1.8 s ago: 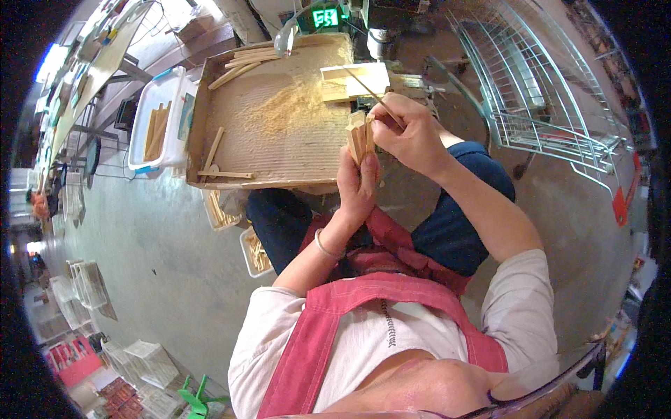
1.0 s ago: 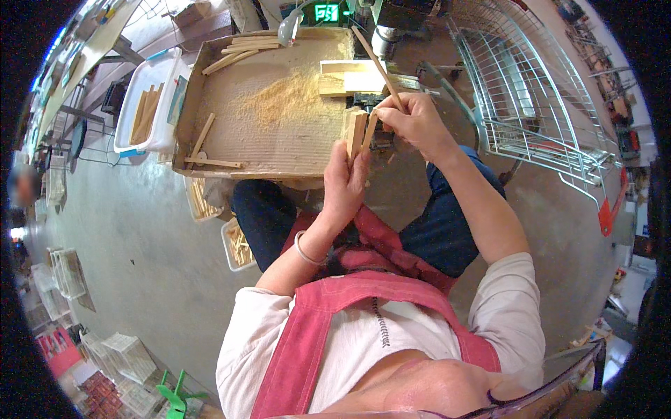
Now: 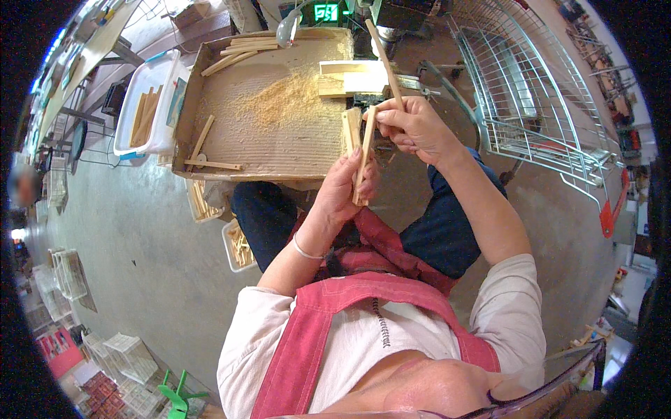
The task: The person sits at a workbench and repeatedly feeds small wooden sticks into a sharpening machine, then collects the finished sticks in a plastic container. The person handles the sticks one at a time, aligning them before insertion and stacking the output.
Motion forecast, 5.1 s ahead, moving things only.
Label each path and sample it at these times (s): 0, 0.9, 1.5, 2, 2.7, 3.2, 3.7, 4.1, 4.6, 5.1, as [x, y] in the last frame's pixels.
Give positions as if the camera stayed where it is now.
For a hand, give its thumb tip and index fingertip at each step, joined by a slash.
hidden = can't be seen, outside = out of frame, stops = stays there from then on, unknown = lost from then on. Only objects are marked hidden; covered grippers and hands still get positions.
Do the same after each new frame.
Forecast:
long thin wooden stick: [387, 66] [380, 63] [375, 68] [373, 76] [359, 77] [376, 90] [375, 92] [370, 94] [380, 88] [379, 87]
bundle of flat wooden sticks: [358, 152] [344, 144] [121, 102] [142, 113] stops
bundle of flat wooden sticks: [231, 59] [231, 59] [231, 59] [243, 56] [277, 111] [354, 164] [356, 162] [358, 164] [363, 157] [367, 158]
left hand: [353, 147]/[369, 154] [350, 145]/[355, 156] [127, 107]/[123, 115] [234, 60]/[232, 49] [274, 111]/[283, 120] [350, 161]/[366, 155] [355, 159]/[370, 154] [364, 164]/[372, 157] [358, 162]/[373, 167] [363, 171]/[382, 181]
right hand: [377, 112]/[372, 119] [370, 102]/[359, 115] [368, 100]/[359, 116] [366, 111]/[358, 124] [350, 112]/[346, 114] [360, 127]/[363, 138] [358, 129]/[367, 141] [353, 133]/[366, 143] [361, 124]/[370, 132] [363, 122]/[375, 134]

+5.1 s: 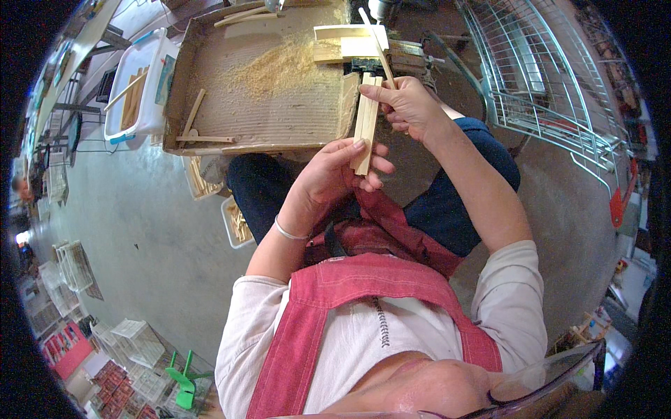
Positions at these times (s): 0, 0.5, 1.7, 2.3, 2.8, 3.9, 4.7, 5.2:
long thin wooden stick: [379, 50] [377, 52] [373, 58] [384, 82] [364, 79] [371, 77] [350, 83] [382, 75]
bundle of flat wooden sticks: [366, 125] [366, 127] [361, 123] [320, 124] [318, 127] [314, 129] [297, 118] [328, 56]
left hand: [362, 139]/[382, 149] [362, 140]/[382, 149] [363, 138]/[371, 138] [325, 140]/[333, 139] [322, 142]/[331, 140] [320, 145]/[328, 144] [303, 136]/[310, 134] [315, 68]/[307, 70]
right hand: [361, 87]/[375, 99] [363, 82]/[375, 97] [359, 83]/[363, 96] [379, 102]/[384, 91] [364, 97]/[362, 76] [368, 91]/[369, 70] [364, 97]/[359, 79] [382, 90]/[379, 73]

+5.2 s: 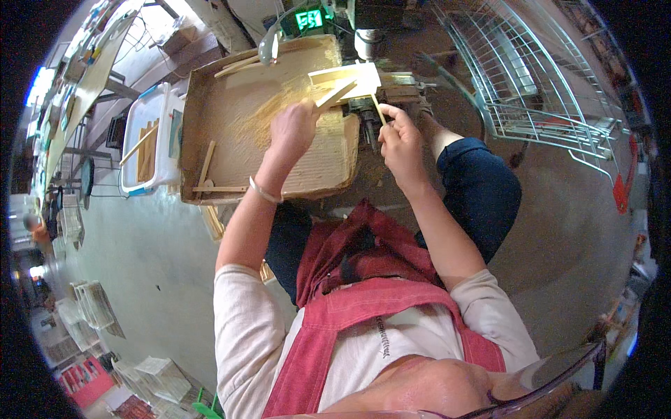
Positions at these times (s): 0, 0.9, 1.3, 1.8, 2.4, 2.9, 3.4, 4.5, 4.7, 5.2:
long thin wooden stick: [380, 112] [376, 115] [374, 114] [375, 113] [401, 106] [512, 63] hidden hidden hidden hidden
bundle of flat wooden sticks: [327, 100] [333, 79] [328, 80] [328, 78] [333, 76] [332, 78] [332, 79] [328, 82] [334, 80] [333, 80]
left hand: [317, 112]/[309, 114] [350, 80]/[337, 70] [293, 85]/[281, 77] [329, 82]/[324, 68] [359, 78]/[357, 75] [360, 81]/[356, 83] [359, 82]/[359, 81] [355, 81]/[354, 82] [359, 81]/[358, 81] [360, 79]/[359, 80]
right hand: [382, 127]/[376, 110] [382, 127]/[375, 113] [378, 128]/[372, 114] [381, 128]/[374, 114] [406, 140]/[403, 125] [501, 33]/[496, 53] outside outside outside [516, 9]/[500, 15]

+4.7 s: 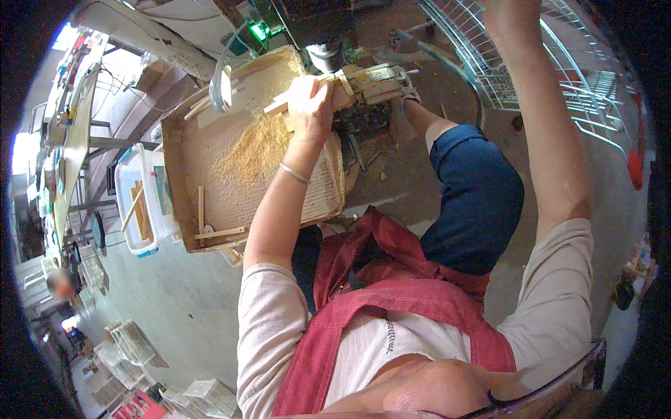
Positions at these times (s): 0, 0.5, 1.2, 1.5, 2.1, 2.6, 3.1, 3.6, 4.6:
long thin wooden stick: hidden hidden [479, 28] [449, 29] [418, 18] [401, 60] [379, 115] [358, 129] [327, 123]
bundle of flat wooden sticks: [301, 97] [300, 98] [301, 98] [301, 97] [300, 97] [300, 98] [301, 96] [301, 92] [328, 177]
metal machine lever with dark grip: hidden [475, 20] [436, 33] [416, 32] [397, 20] [478, 15] hidden hidden hidden
left hand: [329, 91]/[327, 91] [329, 89]/[328, 90] [329, 89]/[328, 91] [326, 90]/[327, 90] [326, 89]/[326, 87] [328, 88]/[326, 90] [320, 106]/[316, 94] [263, 101]/[268, 107] [335, 206]/[329, 189]
right hand: outside outside [455, 37]/[440, 47] [431, 45]/[420, 49] [402, 21]/[396, 24] outside/[470, 15] [390, 158]/[380, 146] [362, 156]/[362, 126] [322, 179]/[314, 172]

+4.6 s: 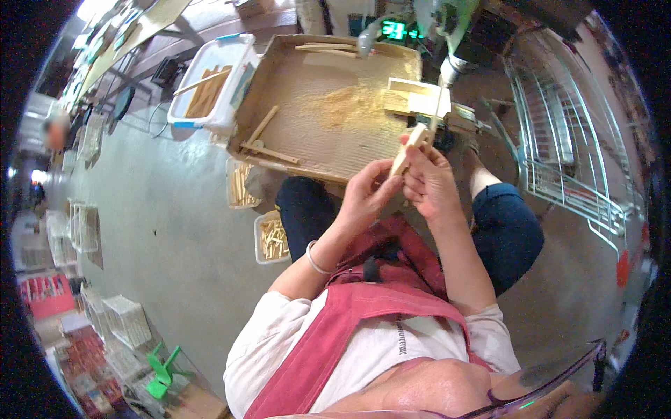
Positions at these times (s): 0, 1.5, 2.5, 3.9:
long thin wooden stick: [436, 111] [441, 136] [433, 121] [465, 126]
bundle of flat wooden sticks: [408, 152] [391, 107] [401, 88] [405, 87]
left hand: [397, 179]/[396, 166] [393, 110]/[385, 115] [421, 98]/[413, 83] [427, 99]/[423, 97]
right hand: [411, 147]/[402, 141] [440, 153]/[440, 133] [436, 146]/[435, 127] [458, 161]/[460, 145]

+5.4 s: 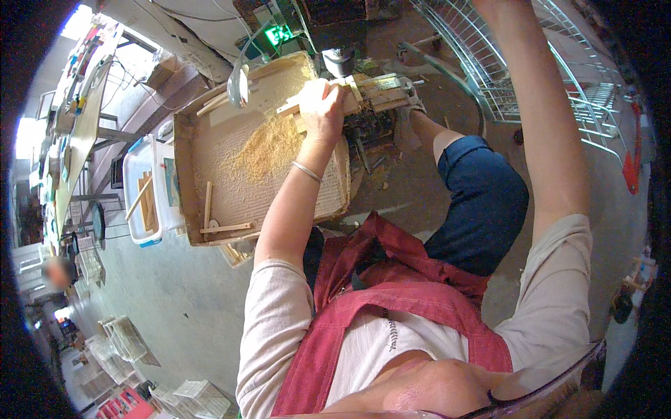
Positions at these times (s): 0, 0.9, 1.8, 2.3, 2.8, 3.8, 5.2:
long thin wooden stick: hidden hidden hidden [509, 39] [466, 45] [478, 37] [493, 35]
bundle of flat wooden sticks: [312, 100] [313, 100] [313, 99] [313, 100] [313, 100] [313, 100] [244, 176]
metal machine lever with dark grip: hidden [479, 13] [477, 16] [452, 41] [426, 47] [439, 48] hidden
left hand: [343, 93]/[337, 96] [342, 92]/[337, 96] [339, 93]/[337, 96] [338, 94]/[337, 95] [337, 94]/[336, 94] [336, 95]/[335, 97] [251, 168]/[234, 166]
right hand: outside outside [490, 2]/[469, 7] [474, 44]/[453, 45] [447, 57]/[432, 61] [454, 46]/[443, 52] [455, 38]/[434, 35]

